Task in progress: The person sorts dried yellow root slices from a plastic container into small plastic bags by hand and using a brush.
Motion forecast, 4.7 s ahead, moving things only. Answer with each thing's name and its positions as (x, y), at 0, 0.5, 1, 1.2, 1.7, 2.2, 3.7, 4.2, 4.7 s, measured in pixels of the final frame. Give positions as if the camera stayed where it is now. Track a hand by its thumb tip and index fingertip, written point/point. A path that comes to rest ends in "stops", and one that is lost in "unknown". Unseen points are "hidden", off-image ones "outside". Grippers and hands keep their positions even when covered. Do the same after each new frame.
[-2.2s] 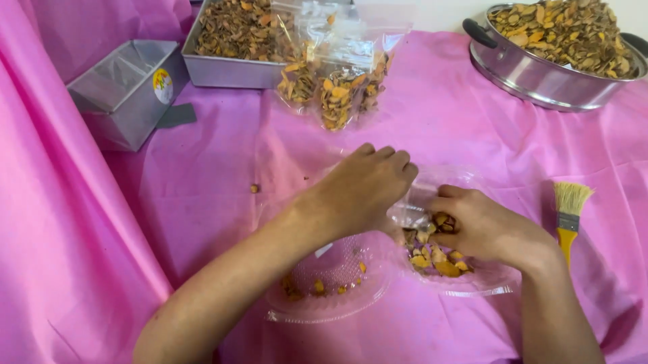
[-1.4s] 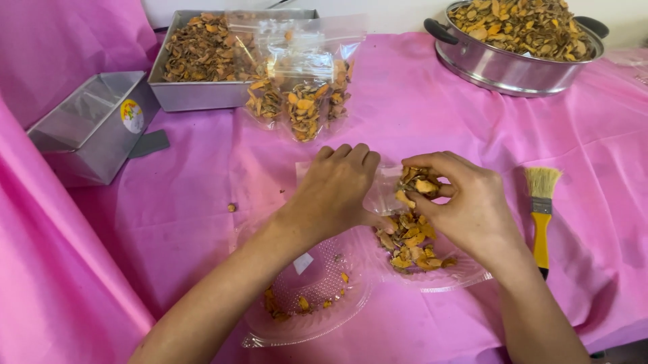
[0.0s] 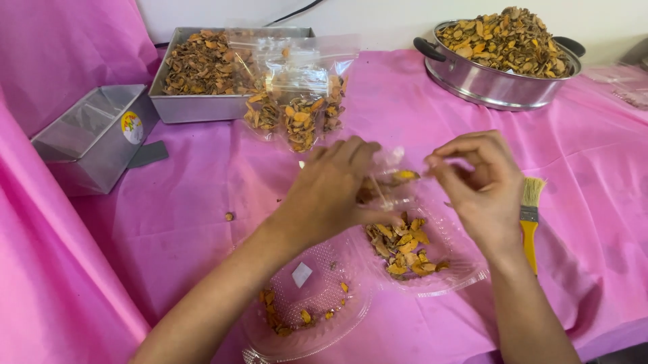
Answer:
small clear zip bag: (379, 184) (342, 169) (352, 208) (360, 209) (370, 193) (375, 185) (375, 220) (383, 229) (371, 210)
bunch of dried yellow root slices: (389, 184) (345, 173) (353, 209) (361, 209) (368, 199) (374, 192) (363, 221) (366, 228) (353, 215)
left hand: (402, 225)/(382, 154) (363, 220)/(337, 136) (345, 257)/(341, 190) (345, 255)/(343, 193) (378, 236)/(355, 177) (397, 233)/(363, 169) (379, 274)/(398, 183) (379, 287)/(413, 194) (357, 246)/(385, 185)
right hand: (429, 164)/(438, 153) (386, 215)/(378, 172) (390, 280)/(369, 234) (392, 267)/(377, 243) (404, 202)/(398, 179) (411, 188)/(402, 142) (401, 224)/(406, 210) (398, 238)/(392, 233) (423, 212)/(413, 204)

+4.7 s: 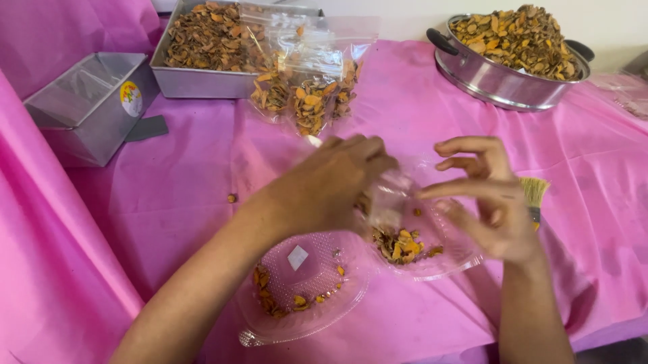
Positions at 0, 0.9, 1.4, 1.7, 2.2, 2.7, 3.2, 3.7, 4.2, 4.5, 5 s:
small clear zip bag: (383, 200) (368, 196) (378, 201) (385, 204) (391, 202) (392, 197) (391, 203) (395, 205) (398, 204) (399, 208) (387, 203)
bunch of dried yellow root slices: (364, 204) (352, 203) hidden hidden hidden (382, 200) (383, 205) (381, 206) (388, 208) (392, 212) (376, 209)
left hand: (366, 236)/(399, 176) (352, 243)/(356, 181) (378, 244)/(373, 179) (386, 244)/(381, 181) (398, 235)/(388, 173) (396, 229)/(390, 170) (397, 245)/(401, 172) (401, 250)/(415, 168) (408, 247)/(420, 165) (406, 252)/(421, 168) (385, 229)/(396, 165)
right hand: (437, 205)/(430, 196) (412, 214)/(400, 198) (404, 210)/(396, 195) (413, 210)/(419, 174) (406, 193)/(426, 185) (414, 192)/(414, 172) (410, 211)/(420, 184) (428, 204)/(452, 193) (428, 209)/(417, 198) (449, 213)/(420, 201) (448, 206)/(419, 194)

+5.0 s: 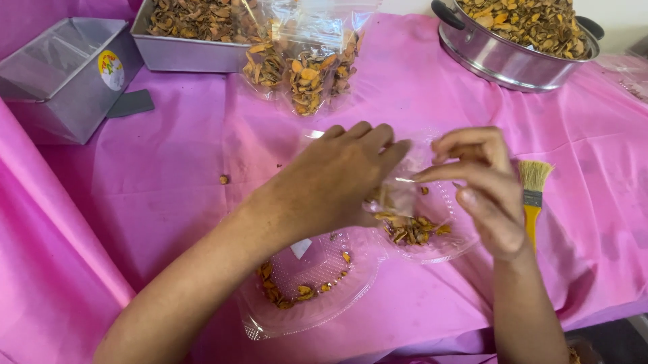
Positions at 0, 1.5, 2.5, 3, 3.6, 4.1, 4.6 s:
small clear zip bag: (393, 190) (372, 188) (378, 183) (377, 180) (366, 181) (384, 181) (402, 177)
bunch of dried yellow root slices: (381, 196) (365, 192) (374, 188) (373, 183) (363, 183) (379, 185) (398, 186)
left hand: (390, 217)/(404, 150) (356, 212)/(373, 153) (355, 188)/(379, 156) (361, 207)/(377, 149) (350, 202)/(361, 153) (380, 215)/(382, 154) (414, 224)/(403, 135)
right hand: (460, 194)/(429, 181) (410, 206)/(403, 182) (409, 197)/(402, 167) (416, 194)/(399, 179) (405, 250)/(389, 241) (415, 213)/(409, 207) (432, 168)/(443, 150)

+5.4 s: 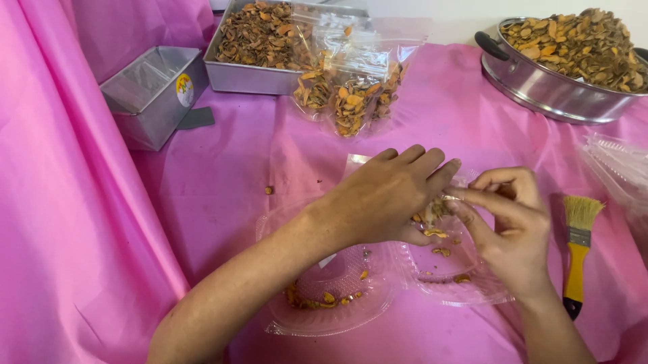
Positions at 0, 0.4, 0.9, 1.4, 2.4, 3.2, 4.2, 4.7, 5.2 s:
small clear zip bag: (433, 208) (432, 205) (426, 204) (424, 144) (442, 190) (440, 171) (466, 188) (510, 164) (500, 168)
bunch of dried yellow root slices: (430, 212) (427, 210) (420, 208) (422, 150) (428, 197) (429, 196) (444, 188) (481, 159) (474, 163)
left hand: (450, 245)/(454, 164) (443, 239)/(444, 158) (434, 231)/(440, 154) (459, 176)/(435, 91) (442, 219)/(457, 149) (474, 175)/(445, 148) (466, 232)/(482, 115) (421, 142)/(416, 106) (412, 139)/(415, 140)
right hand: (450, 203)/(455, 189) (453, 202)/(446, 195) (497, 192)/(465, 179) (518, 181)/(490, 162) (480, 194)/(475, 198) (529, 199)/(506, 181) (488, 204)/(477, 213) (545, 196)/(531, 216) (541, 203)/(520, 217)

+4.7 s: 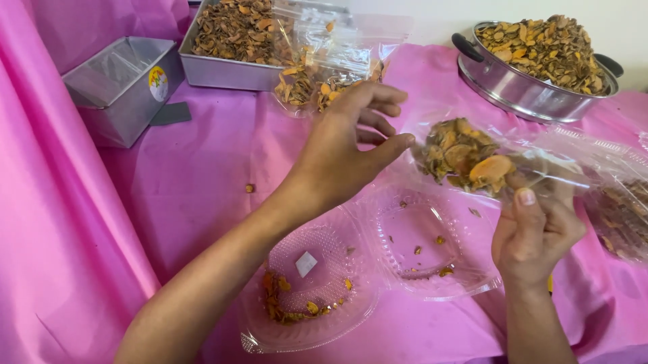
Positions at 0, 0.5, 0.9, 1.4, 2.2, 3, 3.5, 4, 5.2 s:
small clear zip bag: (491, 162) (483, 165) (477, 165) (472, 177) (451, 161) (424, 134) (412, 127) (421, 138) (444, 192)
bunch of dried yellow root slices: (464, 157) (459, 161) (453, 162) (439, 176) (434, 162) (400, 149) (391, 143) (396, 154) (419, 215)
left hand: (409, 140)/(403, 104) (399, 137)/(402, 138) (392, 134)/(393, 150) (403, 156)/(387, 169) (399, 159)/(381, 134) (424, 170)/(395, 66) (415, 168)/(388, 65) (415, 177)/(402, 69) (452, 188)/(445, 127)
right hand: (524, 193)/(510, 212) (521, 199)/(500, 213) (515, 199)/(511, 238) (482, 216)/(487, 230) (489, 178)/(478, 178) (478, 194)/(463, 195) (448, 251)/(443, 258) (426, 264)/(423, 266) (474, 199)/(487, 185)

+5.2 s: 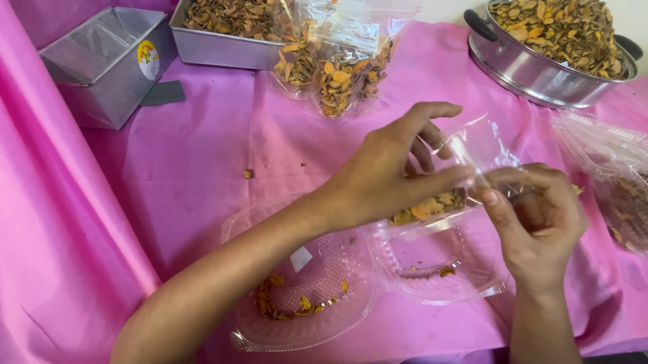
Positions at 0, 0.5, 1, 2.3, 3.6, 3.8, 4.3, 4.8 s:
small clear zip bag: (456, 182) (439, 216) (440, 224) (443, 242) (436, 189) (366, 118) (287, 70) (279, 68)
bunch of dried yellow root slices: (427, 206) (422, 231) (420, 235) (426, 258) (426, 200) (356, 133) (288, 82) (279, 76)
left hand: (466, 179)/(460, 111) (454, 172)/(462, 175) (466, 200)/(472, 182) (467, 217)/(475, 176) (424, 152)/(421, 159) (363, 87)/(366, 84) (258, 41)/(260, 39) (283, 95)/(264, 77)
right hand: (486, 189)/(501, 175) (475, 202)/(503, 172) (478, 210)/(510, 180) (482, 223)/(477, 213) (499, 182)/(485, 165) (514, 169)/(492, 151) (494, 169)/(470, 166) (481, 173)/(458, 173)

